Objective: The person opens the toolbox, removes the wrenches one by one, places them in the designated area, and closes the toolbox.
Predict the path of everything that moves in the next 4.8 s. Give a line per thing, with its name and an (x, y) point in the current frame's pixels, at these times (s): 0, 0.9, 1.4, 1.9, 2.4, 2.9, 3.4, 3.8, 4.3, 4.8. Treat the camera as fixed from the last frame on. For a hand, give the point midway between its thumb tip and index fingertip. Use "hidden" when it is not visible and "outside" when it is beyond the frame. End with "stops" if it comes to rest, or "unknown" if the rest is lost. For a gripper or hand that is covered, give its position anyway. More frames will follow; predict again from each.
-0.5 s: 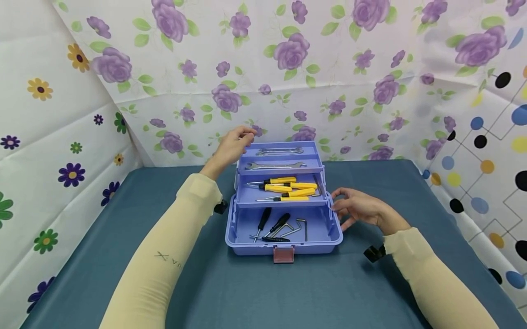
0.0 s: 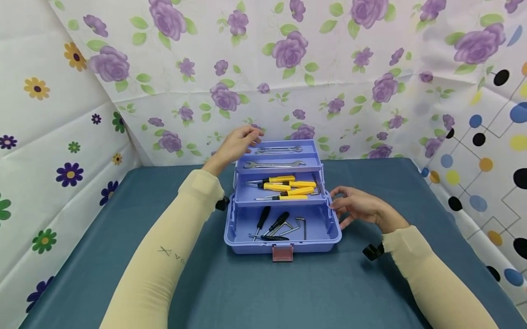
large silver open-end wrench: (274, 165) (274, 165) (274, 165) (277, 166) (277, 166) (278, 165) (278, 164) (277, 164) (269, 147) (258, 137)
left hand: (258, 134) (273, 151) (276, 155) (278, 158) (278, 160) (274, 165) (275, 165) (274, 164) (268, 146) (258, 135)

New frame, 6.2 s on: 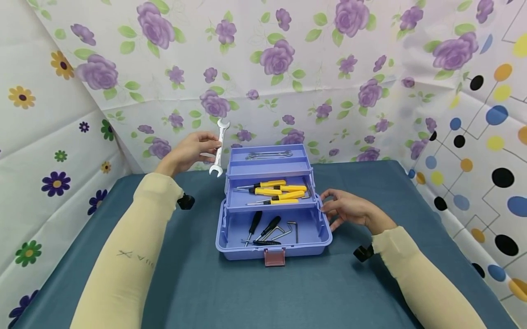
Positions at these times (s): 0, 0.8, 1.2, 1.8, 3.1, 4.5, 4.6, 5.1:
large silver open-end wrench: (220, 148) (200, 162) (195, 171) (186, 190) (156, 203) (153, 209) stops
left hand: (218, 145) (201, 158) (196, 167) (189, 184) (159, 196) (156, 204) stops

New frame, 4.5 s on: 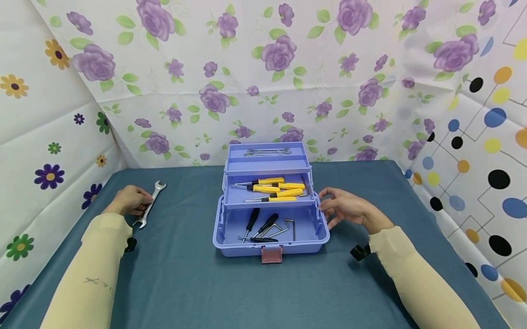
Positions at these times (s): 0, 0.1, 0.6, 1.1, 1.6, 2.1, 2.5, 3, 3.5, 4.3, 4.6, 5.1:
left hand: (152, 200) (153, 199) (154, 201) (152, 186) (178, 155) (193, 151) (211, 140) (236, 136) (250, 137) (263, 146) (269, 148) (270, 150)

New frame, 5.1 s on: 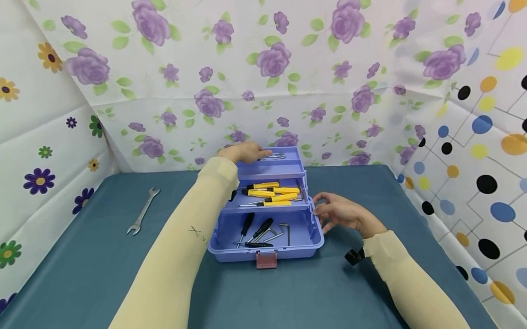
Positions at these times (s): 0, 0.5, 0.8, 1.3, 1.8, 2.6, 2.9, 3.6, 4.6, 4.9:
small silver open-end wrench: (270, 154) (272, 154) (271, 154) (271, 154) (269, 154) (257, 146) (248, 144) (215, 147) (178, 173) (170, 185)
left hand: (265, 155) (267, 155) (266, 155) (266, 157) (263, 160) (257, 147) (251, 140) (216, 141) (182, 165) (174, 178)

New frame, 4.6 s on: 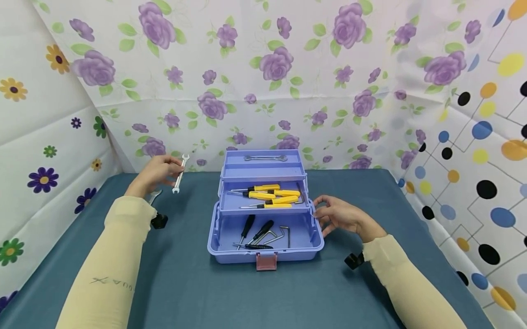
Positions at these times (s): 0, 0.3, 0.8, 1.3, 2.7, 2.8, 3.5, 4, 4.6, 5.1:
small silver open-end wrench: (180, 174) (172, 186) (162, 203) (156, 212) stops
left hand: (184, 166) (176, 178) (167, 195) (161, 205) (160, 208) (160, 208) (160, 209) (160, 209) (160, 205) (163, 182)

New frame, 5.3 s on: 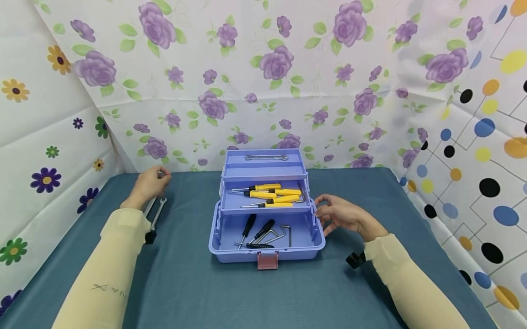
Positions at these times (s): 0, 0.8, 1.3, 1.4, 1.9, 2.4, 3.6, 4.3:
left hand: (170, 176) (200, 150) (226, 145) (229, 146) (237, 146) (249, 149) (266, 151) (264, 157)

